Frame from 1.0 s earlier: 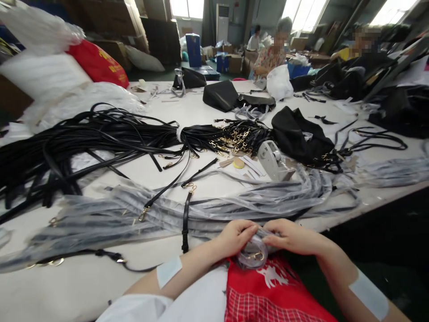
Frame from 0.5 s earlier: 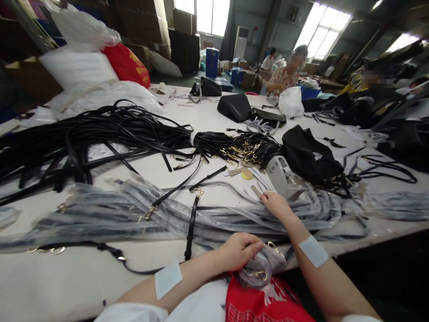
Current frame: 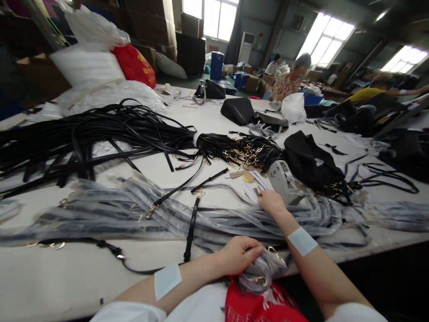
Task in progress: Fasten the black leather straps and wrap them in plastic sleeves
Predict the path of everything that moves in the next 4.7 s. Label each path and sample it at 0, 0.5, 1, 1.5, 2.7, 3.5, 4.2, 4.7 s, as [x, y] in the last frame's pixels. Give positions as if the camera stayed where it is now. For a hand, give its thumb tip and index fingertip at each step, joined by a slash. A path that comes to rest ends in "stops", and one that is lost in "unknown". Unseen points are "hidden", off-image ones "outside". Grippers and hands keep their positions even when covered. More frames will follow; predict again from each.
black strap in plastic sleeve: [257, 272] [258, 276] [257, 278] [257, 276] [259, 277] [262, 286] [268, 288] [271, 293]
white paper strip: [257, 191] [261, 191] [268, 184] [261, 193] [301, 245] [287, 275] [276, 275] [279, 275]
left hand: [263, 251]/[266, 258] [266, 255]/[268, 264] [265, 256]/[268, 264] [264, 254]/[268, 262] [265, 251]/[266, 261] [270, 254]/[267, 265] [272, 264]/[277, 265] [277, 266]/[278, 279]
right hand: [257, 198]/[261, 196] [258, 198]/[261, 196] [273, 182]/[270, 179] [257, 200]/[256, 203] [299, 238]/[299, 231] [292, 276]/[292, 274] [284, 284]/[282, 285] [286, 269]/[282, 271]

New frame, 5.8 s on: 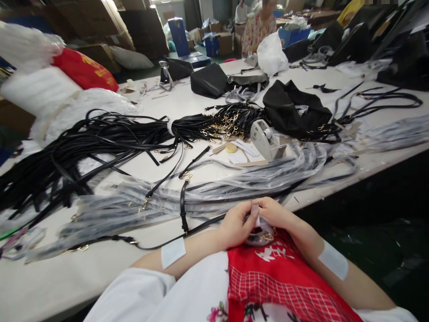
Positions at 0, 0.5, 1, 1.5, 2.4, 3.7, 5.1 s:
black strap in plastic sleeve: [259, 233] [256, 229] [257, 226] [269, 232] [258, 210] [263, 210] [281, 186]
white paper strip: [256, 215] [255, 211] [256, 204] [270, 210] [259, 197] [263, 179] [275, 184]
left hand: [258, 213]/[257, 218] [257, 213]/[255, 220] [260, 206]/[255, 214] [271, 222]/[264, 212] [267, 189]/[266, 192] [266, 174]/[265, 171] [271, 189]/[278, 176]
right hand: [252, 211]/[248, 216] [251, 203]/[258, 213] [261, 206]/[256, 208] [266, 217]/[269, 216] [283, 177]/[275, 173] [281, 168]/[279, 174] [261, 188]/[259, 188]

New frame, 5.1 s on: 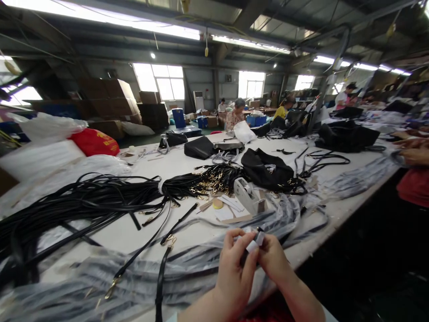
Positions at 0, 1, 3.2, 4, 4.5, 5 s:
black strap in plastic sleeve: [259, 243] [256, 285] [323, 244] outside [381, 258] [369, 233]
left hand: [250, 248]/[254, 233] [234, 265]/[234, 258] [262, 279]/[243, 284] outside [329, 277]/[322, 270] [312, 260]/[296, 258]
right hand: [243, 248]/[242, 248] [276, 217]/[275, 218] [374, 256]/[379, 263] outside unknown

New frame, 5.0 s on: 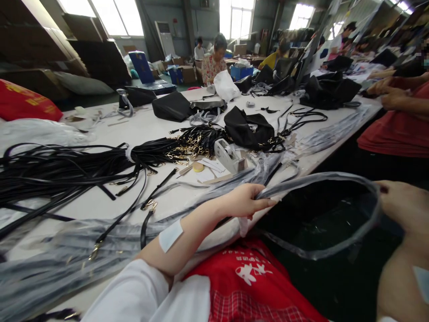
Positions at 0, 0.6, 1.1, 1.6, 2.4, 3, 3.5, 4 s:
black strap in plastic sleeve: [332, 179] [300, 213] [270, 213] [254, 210] [247, 202] [267, 173] [278, 202] [257, 195]
left hand: [280, 207]/[266, 207] [255, 232]/[245, 240] [250, 210]/[237, 226] [249, 206]/[248, 241] [231, 174]/[228, 177] [242, 172]/[260, 197] [251, 227]/[244, 246] [259, 177]/[269, 167]
right hand: [379, 178]/[372, 180] [337, 203]/[337, 198] [292, 225]/[281, 230] [272, 201]/[264, 195] [254, 225]/[258, 233] [279, 199]/[285, 212] [307, 186]/[299, 187] [268, 226]/[264, 233]

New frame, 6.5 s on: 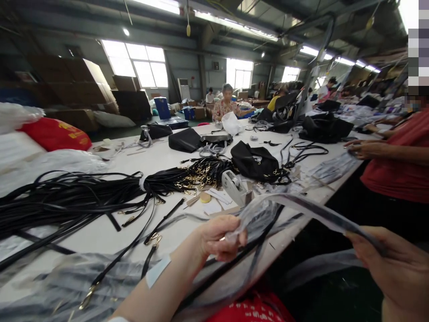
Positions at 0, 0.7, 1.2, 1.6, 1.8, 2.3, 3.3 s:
black strap in plastic sleeve: [295, 202] [279, 235] [258, 224] [268, 237] [289, 245] [237, 230] [249, 219]
left hand: [237, 216]/[240, 240] [262, 243]/[260, 239] [247, 203]/[262, 208] [256, 228]/[247, 227] [282, 256]/[274, 276] [224, 193]/[234, 192] [238, 197]/[264, 224]

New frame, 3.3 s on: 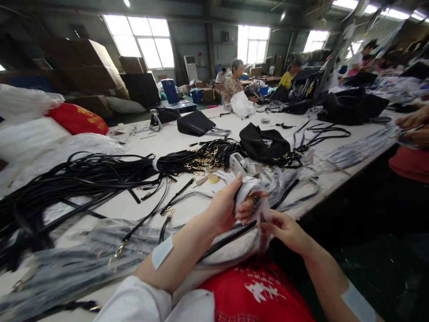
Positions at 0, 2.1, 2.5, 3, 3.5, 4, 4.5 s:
black strap in plastic sleeve: [253, 195] [251, 269] [245, 274] [241, 263] [242, 268] [239, 268] [241, 272]
brown-backed paper strip: [232, 192] [232, 192] [232, 192] [232, 192] [226, 183] [254, 244] [248, 256]
left hand: [242, 172]/[267, 198] [256, 237]/[265, 225] [245, 260]/[252, 259] [243, 249]/[245, 256] [244, 249]/[247, 256] [242, 240]/[243, 251] [248, 243]/[252, 251]
right hand: [261, 224]/[257, 227] [254, 256]/[249, 258] [251, 286]/[239, 274] [237, 191]/[236, 191] [232, 188]/[232, 189] [253, 240]/[262, 248] [250, 262]/[257, 268]

